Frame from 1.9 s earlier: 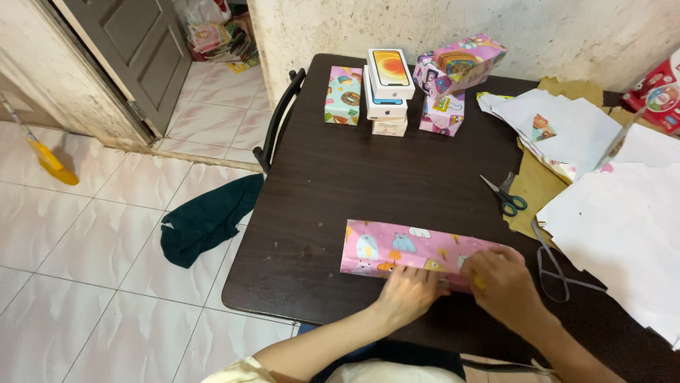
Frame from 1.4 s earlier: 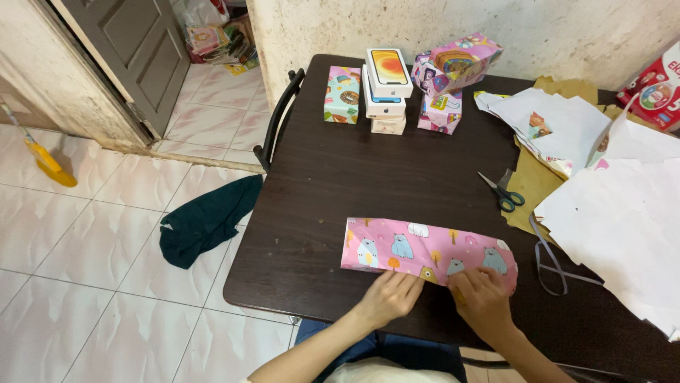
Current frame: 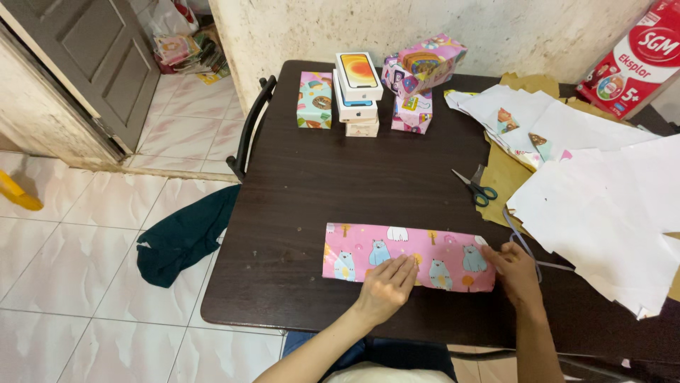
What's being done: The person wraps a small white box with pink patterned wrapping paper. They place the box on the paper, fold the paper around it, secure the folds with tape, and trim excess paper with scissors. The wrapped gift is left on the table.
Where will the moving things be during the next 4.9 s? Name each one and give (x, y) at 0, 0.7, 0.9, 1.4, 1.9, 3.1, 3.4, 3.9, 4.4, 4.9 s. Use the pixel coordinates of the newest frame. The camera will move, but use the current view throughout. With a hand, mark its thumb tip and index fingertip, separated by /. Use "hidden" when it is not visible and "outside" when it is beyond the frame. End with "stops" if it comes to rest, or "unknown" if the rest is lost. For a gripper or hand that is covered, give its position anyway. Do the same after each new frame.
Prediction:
box in pink bear-patterned wrapping paper: (409, 255) (407, 254) (405, 254) (408, 255) (412, 253) (413, 245) (412, 245) (409, 245) stops
small yellow tape roll: hidden (522, 258) (518, 282) (447, 296) (459, 289) (508, 230) (510, 221) (513, 208) (516, 194) (487, 230)
left hand: (407, 275)/(412, 265) (408, 278)/(412, 268) (408, 276)/(411, 267) (410, 282)/(414, 266) (410, 272)/(414, 263) (401, 255)/(403, 227) (402, 254)/(405, 225) (403, 255)/(402, 225) (401, 254)/(399, 226) (399, 257)/(401, 243)
right hand: (486, 249)/(499, 253) (491, 247)/(510, 255) (484, 264)/(509, 266) (436, 280)/(442, 288) (443, 276)/(451, 282) (481, 226)/(492, 224) (483, 191)/(493, 211) (478, 211)/(486, 207) (489, 192)/(506, 191) (463, 232)/(469, 225)

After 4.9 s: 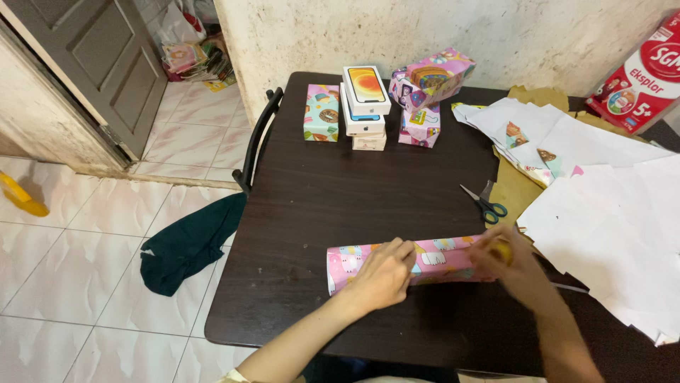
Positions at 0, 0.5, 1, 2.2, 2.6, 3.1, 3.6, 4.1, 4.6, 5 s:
box in pink bear-patterned wrapping paper: (416, 263) (419, 262) (419, 262) (418, 265) (417, 264) (418, 263) (414, 262) (402, 262) stops
small yellow tape roll: (501, 251) (448, 260) (437, 260) (432, 265) (431, 265) (433, 266) (430, 268) (407, 259) stops
left hand: (410, 277)/(411, 263) (426, 243)/(421, 239) (427, 238)/(419, 243) (419, 250)/(417, 242) (419, 251)/(416, 244) (414, 232)/(409, 227) (440, 294)/(427, 247) (413, 270)/(413, 244) (406, 274)/(411, 248) (403, 273)/(406, 251)
right hand: (476, 252)/(482, 245) (435, 264)/(430, 253) (425, 260)/(422, 254) (426, 268)/(424, 276) (429, 270)/(422, 274) (433, 278)/(426, 277) (434, 290)/(432, 276) (427, 292)/(417, 247) (419, 296)/(409, 249) (419, 298)/(409, 251)

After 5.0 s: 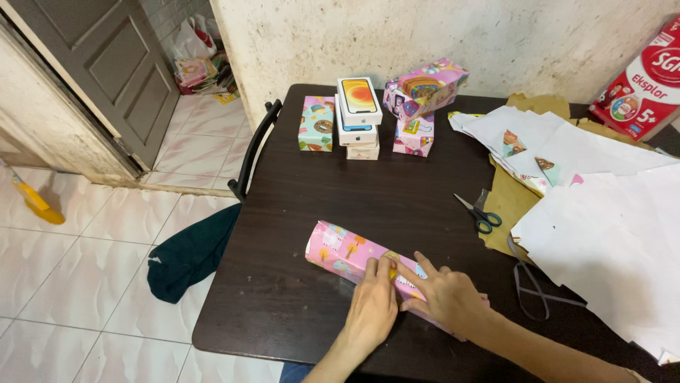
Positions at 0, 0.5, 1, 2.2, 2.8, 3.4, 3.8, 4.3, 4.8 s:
box in pink bear-patterned wrapping paper: (395, 277) (397, 279) (398, 279) (400, 281) (404, 280) (400, 275) (397, 274) (413, 248) (398, 255)
small yellow tape roll: (391, 273) (386, 276) (387, 279) (387, 280) (286, 205) (286, 212) (286, 215) (286, 219) (282, 228)
scissors with dark green handles: (478, 215) (474, 213) (459, 235) (430, 289) (460, 229) (449, 235) stops
left hand: (388, 283)/(392, 262) (389, 282)/(391, 268) (400, 285)/(394, 270) (403, 289)/(396, 274) (300, 201)/(286, 200) (299, 214)/(287, 212) (294, 220)/(287, 204) (288, 221)/(278, 197) (362, 270)/(374, 244)
right hand: (406, 309)/(396, 261) (480, 219)/(492, 213) (470, 262)/(478, 252) (440, 311)/(455, 296) (458, 247)/(477, 244) (404, 304)/(391, 259) (413, 304)/(411, 243) (428, 282)/(431, 237) (405, 306)/(398, 265)

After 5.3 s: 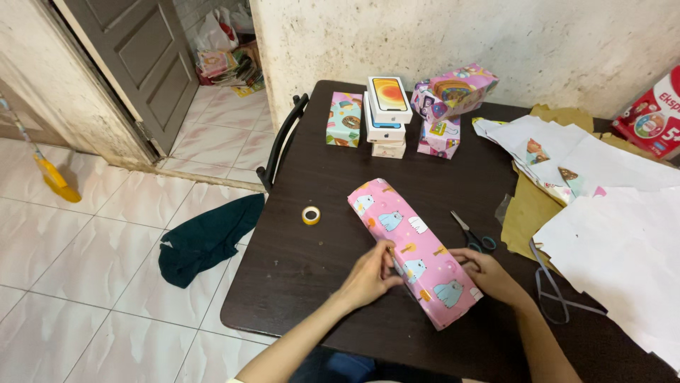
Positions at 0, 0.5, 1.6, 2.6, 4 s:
box in pink bear-patterned wrapping paper: (413, 250) (408, 226) (406, 217) (406, 209) (401, 213)
left hand: (400, 284)/(396, 250) (385, 256)/(384, 250) (382, 254)/(381, 249) (387, 281)/(391, 265) (417, 303)/(407, 274)
right hand: (459, 274)/(446, 254) (438, 278)/(434, 246) (423, 268)/(429, 222) (417, 264)/(425, 224) (410, 266)/(416, 237)

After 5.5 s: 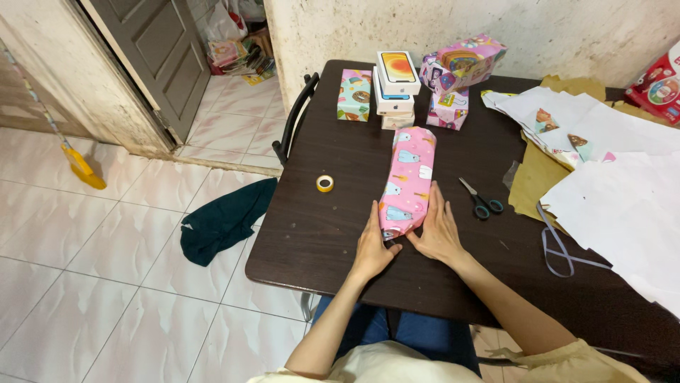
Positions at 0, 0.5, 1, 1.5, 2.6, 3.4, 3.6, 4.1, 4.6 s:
left hand: (401, 248)/(371, 200) (389, 233)/(364, 195) (390, 235)/(361, 199) (391, 233)/(362, 197) (393, 219)/(396, 206) (399, 219)/(400, 206) (406, 222)/(399, 206) (402, 221)/(400, 211) (365, 225)/(366, 209)
right hand: (404, 232)/(434, 185) (408, 230)/(410, 194) (407, 232)/(413, 197) (408, 229)/(412, 196) (410, 222)/(408, 207) stops

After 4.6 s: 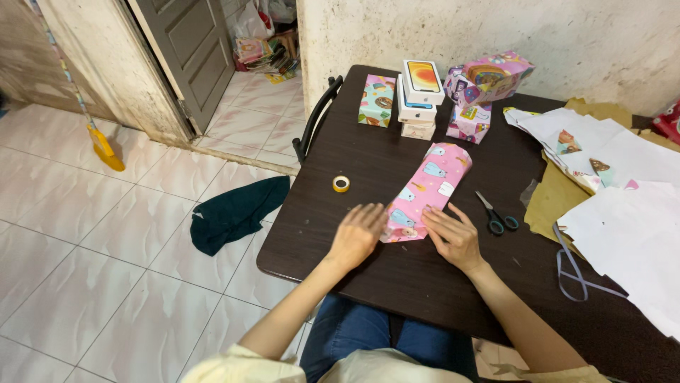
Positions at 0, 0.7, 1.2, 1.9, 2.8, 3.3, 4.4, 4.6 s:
left hand: (378, 228)/(381, 212) (405, 255)/(406, 239) (417, 264)/(412, 236) (408, 240)/(399, 233) (402, 243)/(404, 235) (402, 255)/(405, 237) (405, 209)/(403, 200) (406, 210)/(409, 200)
right hand: (427, 226)/(423, 218) (425, 232)/(428, 201) (422, 236)/(428, 202) (415, 240)/(434, 198) (415, 236)/(427, 201) (414, 234)/(428, 200) (427, 231)/(434, 198) (427, 232)/(434, 198)

